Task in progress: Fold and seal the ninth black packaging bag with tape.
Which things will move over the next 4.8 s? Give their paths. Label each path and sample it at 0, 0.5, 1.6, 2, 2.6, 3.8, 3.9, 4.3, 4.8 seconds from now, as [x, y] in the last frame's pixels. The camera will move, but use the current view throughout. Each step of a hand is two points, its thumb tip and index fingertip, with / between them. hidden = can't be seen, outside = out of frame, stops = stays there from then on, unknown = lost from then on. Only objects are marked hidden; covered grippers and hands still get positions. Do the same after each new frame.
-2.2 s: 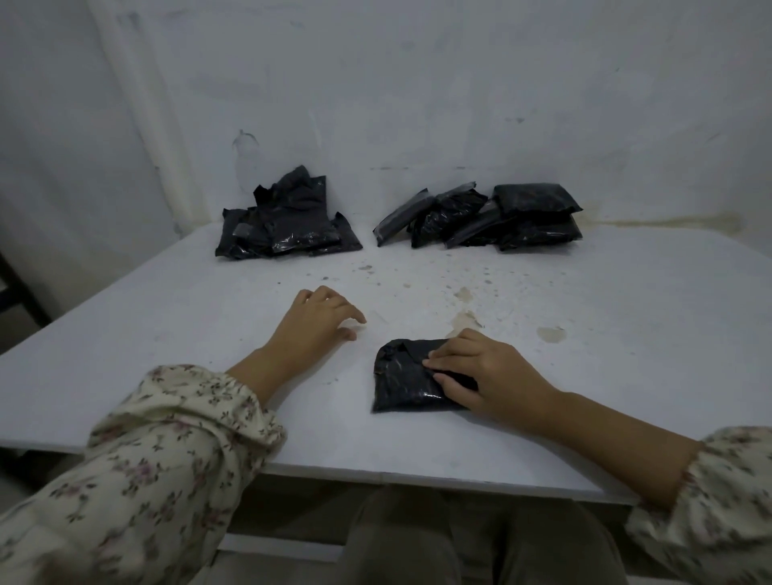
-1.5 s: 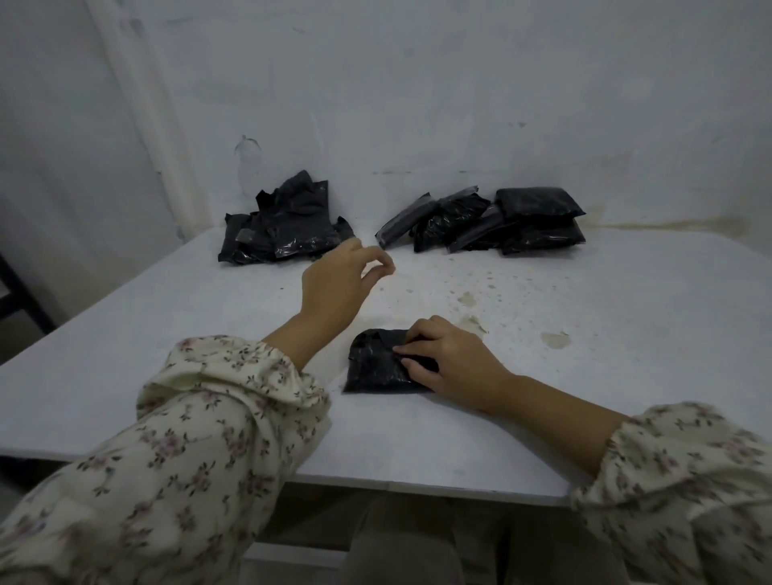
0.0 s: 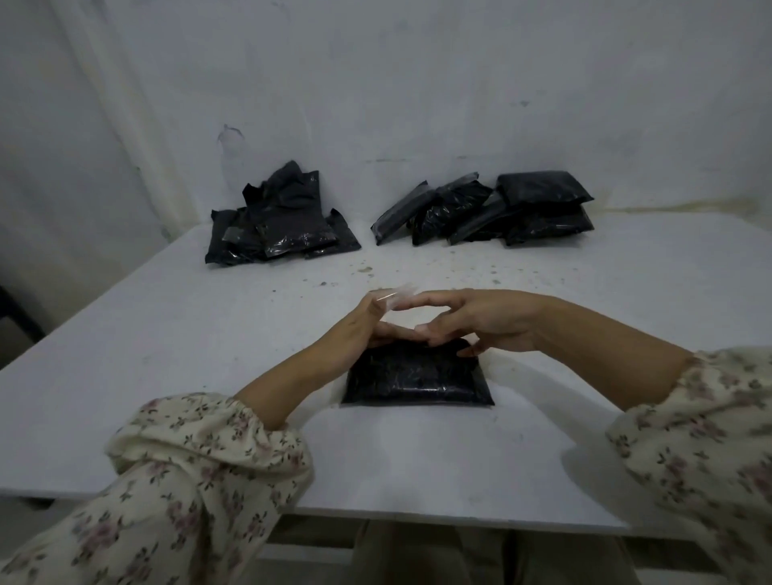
strip of clear tape: [396, 298] [396, 305] [402, 315] [406, 332] [406, 345] [410, 349] [410, 349] [412, 351] [404, 346]
left hand: [383, 287]/[414, 284] [379, 285]/[415, 291] [365, 296]/[368, 301] [358, 325]/[372, 332] [346, 356]/[374, 336] [360, 360]/[377, 354] [361, 359]/[377, 355] [359, 357]/[376, 354] [361, 350]/[375, 346]
right hand: [417, 339]/[393, 314] [411, 333]/[410, 309] [433, 321]/[443, 322] [439, 331]/[439, 334] [442, 335]/[450, 336] [445, 347]/[459, 340] [445, 346]/[458, 340] [440, 351]/[467, 361] [414, 367]/[402, 339]

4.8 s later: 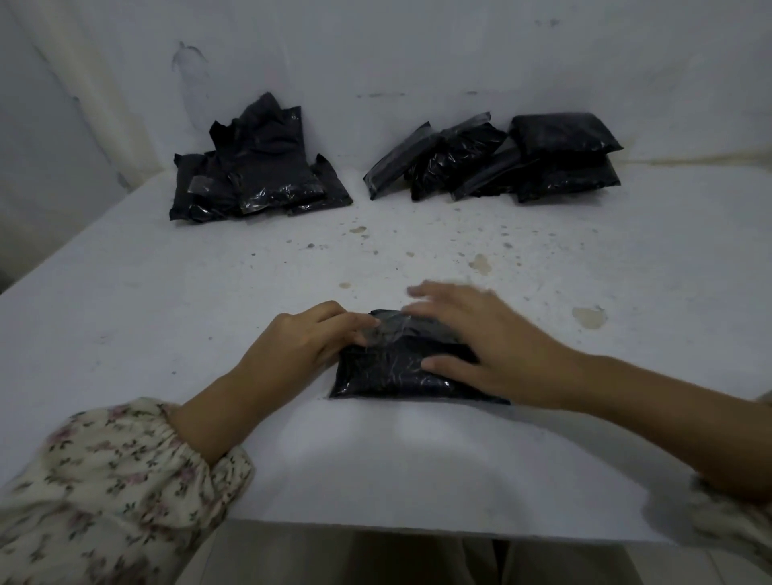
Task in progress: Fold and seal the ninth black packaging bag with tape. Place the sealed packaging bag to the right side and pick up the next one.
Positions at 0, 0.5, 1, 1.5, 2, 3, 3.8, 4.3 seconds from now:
black packaging bag: [416, 357] [411, 360] [413, 363] [430, 349] [510, 225] [535, 118] [534, 126] [534, 126]
strip of clear tape: [408, 328] [393, 335] [409, 332] [425, 328] [522, 197] hidden hidden hidden
left hand: [357, 332]/[374, 325] [349, 337]/[356, 338] [400, 382]/[413, 319] [384, 371]/[388, 319] [453, 238]/[447, 202] [503, 233]/[496, 216] [311, 233]/[315, 220] [296, 215]/[302, 218]
right hand: [422, 356]/[405, 319] [416, 360]/[411, 342] [433, 383]/[400, 320] [451, 342]/[477, 296] [541, 251]/[554, 233] [539, 162]/[536, 139] [300, 177]/[312, 196] [316, 192]/[311, 187]

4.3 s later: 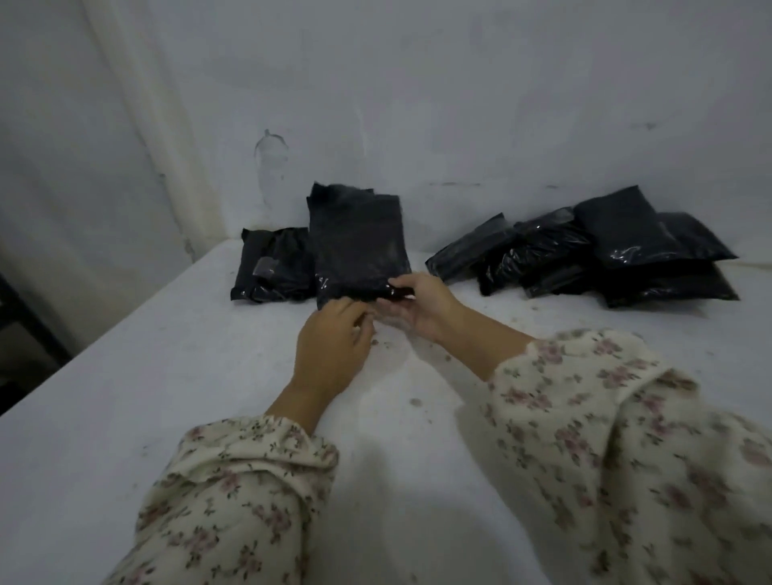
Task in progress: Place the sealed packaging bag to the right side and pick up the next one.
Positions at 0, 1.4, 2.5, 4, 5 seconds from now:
black packaging bag: [358, 246] [628, 507] [628, 567] outside outside
left hand: [365, 313]/[370, 314] [535, 408]/[536, 385] [499, 418]/[552, 446] [501, 476]/[558, 478] [588, 554]/[576, 530]
right hand: [386, 286]/[382, 280] [620, 427]/[610, 391] [637, 435]/[605, 433] [630, 490]/[634, 505] [646, 583]/[602, 540]

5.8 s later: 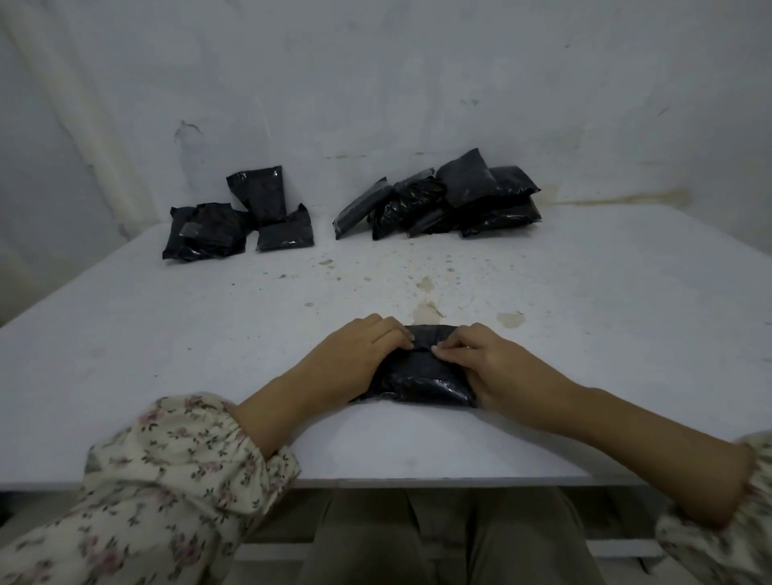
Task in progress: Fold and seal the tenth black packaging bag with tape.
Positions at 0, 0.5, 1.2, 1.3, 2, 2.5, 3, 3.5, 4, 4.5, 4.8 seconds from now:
black packaging bag: [420, 368] [479, 340] [623, 336] [644, 345] outside outside outside outside outside outside outside
left hand: [389, 360]/[411, 342] [469, 340]/[495, 307] [657, 366]/[642, 316] [679, 376]/[663, 325] outside outside outside outside outside outside outside
right hand: [460, 381]/[438, 355] [515, 338]/[485, 322] [659, 345]/[635, 321] [684, 359]/[662, 334] outside outside outside outside outside outside outside

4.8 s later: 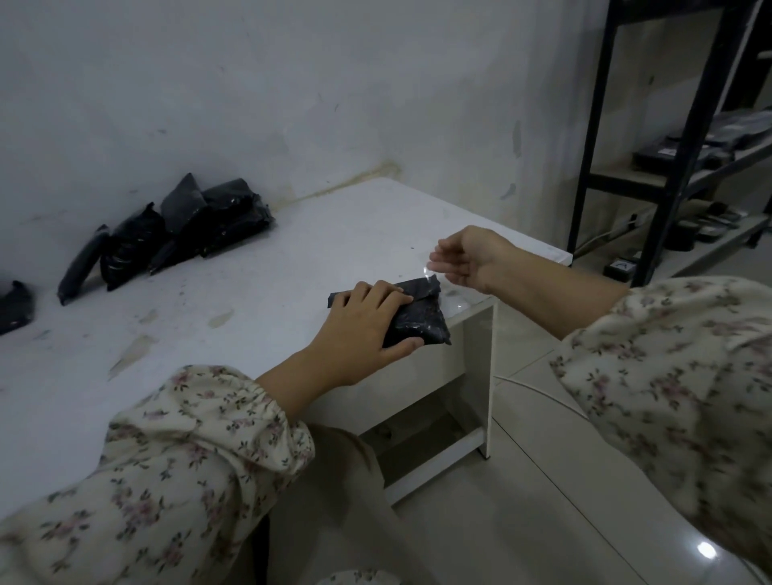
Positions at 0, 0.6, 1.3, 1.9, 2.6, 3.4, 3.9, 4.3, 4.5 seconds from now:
black packaging bag: [399, 312] [331, 304] [215, 351] [217, 349] [219, 349] [213, 349] [217, 351] [223, 354] [225, 356]
strip of clear tape: [439, 279] [334, 242] [182, 298] [194, 308] [201, 313] [204, 310] [207, 324] [218, 334] [218, 336]
left hand: [421, 336]/[406, 302] [351, 322]/[343, 291] [135, 286]/[178, 315] [172, 307]/[156, 314] [163, 301]/[146, 314] [141, 309]/[131, 325] [142, 324]/[129, 337] [156, 334]/[133, 347] [158, 337]/[130, 347]
right hand: [441, 251]/[437, 252] [322, 215]/[323, 219] [184, 269]/[162, 272] [209, 287]/[202, 291] [228, 304]/[219, 311] [261, 299]/[258, 305] [258, 311]/[258, 321] [257, 323]/[269, 331] [257, 324]/[272, 334]

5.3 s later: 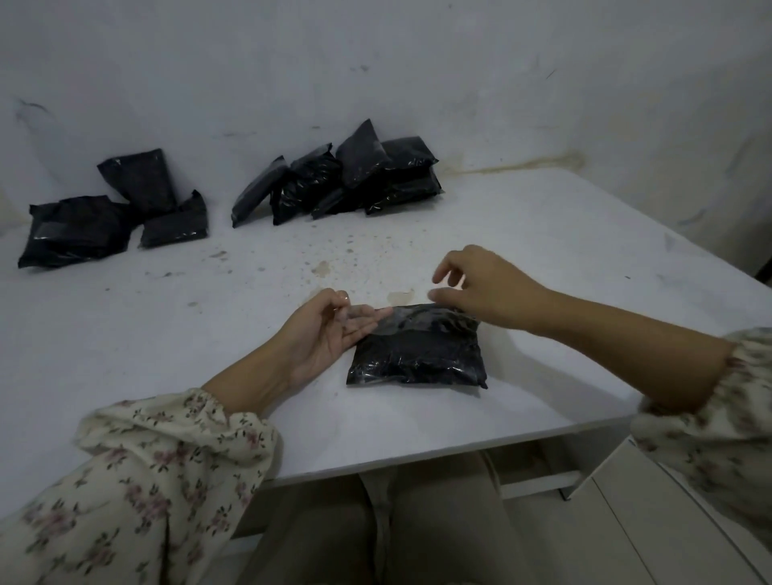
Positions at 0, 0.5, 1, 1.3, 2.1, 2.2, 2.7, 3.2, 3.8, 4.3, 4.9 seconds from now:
black packaging bag: [417, 347] [415, 352] [409, 354] [407, 352] [408, 354] [408, 354] [403, 341] [368, 286] [380, 290] stops
strip of clear tape: [407, 320] [384, 326] [377, 329] [377, 329] [381, 332] [381, 332] [381, 314] [382, 295] stops
left hand: [349, 304]/[339, 308] [344, 307]/[343, 322] [342, 296]/[333, 324] [344, 308]/[331, 335] [358, 322]/[341, 345] [355, 319]/[339, 344] [348, 291]/[350, 312] [362, 241]/[351, 242] [376, 237]/[372, 229] [374, 224]/[378, 225] [367, 245]/[370, 226]
right hand: [424, 292]/[430, 283] [379, 318]/[421, 321] [381, 321]/[415, 320] [382, 322]/[417, 319] [386, 326]/[419, 321] [389, 325]/[419, 320] [391, 317]/[412, 306] [363, 272]/[363, 238] [375, 239]/[377, 237] [381, 228]/[384, 233] [372, 241]/[369, 227]

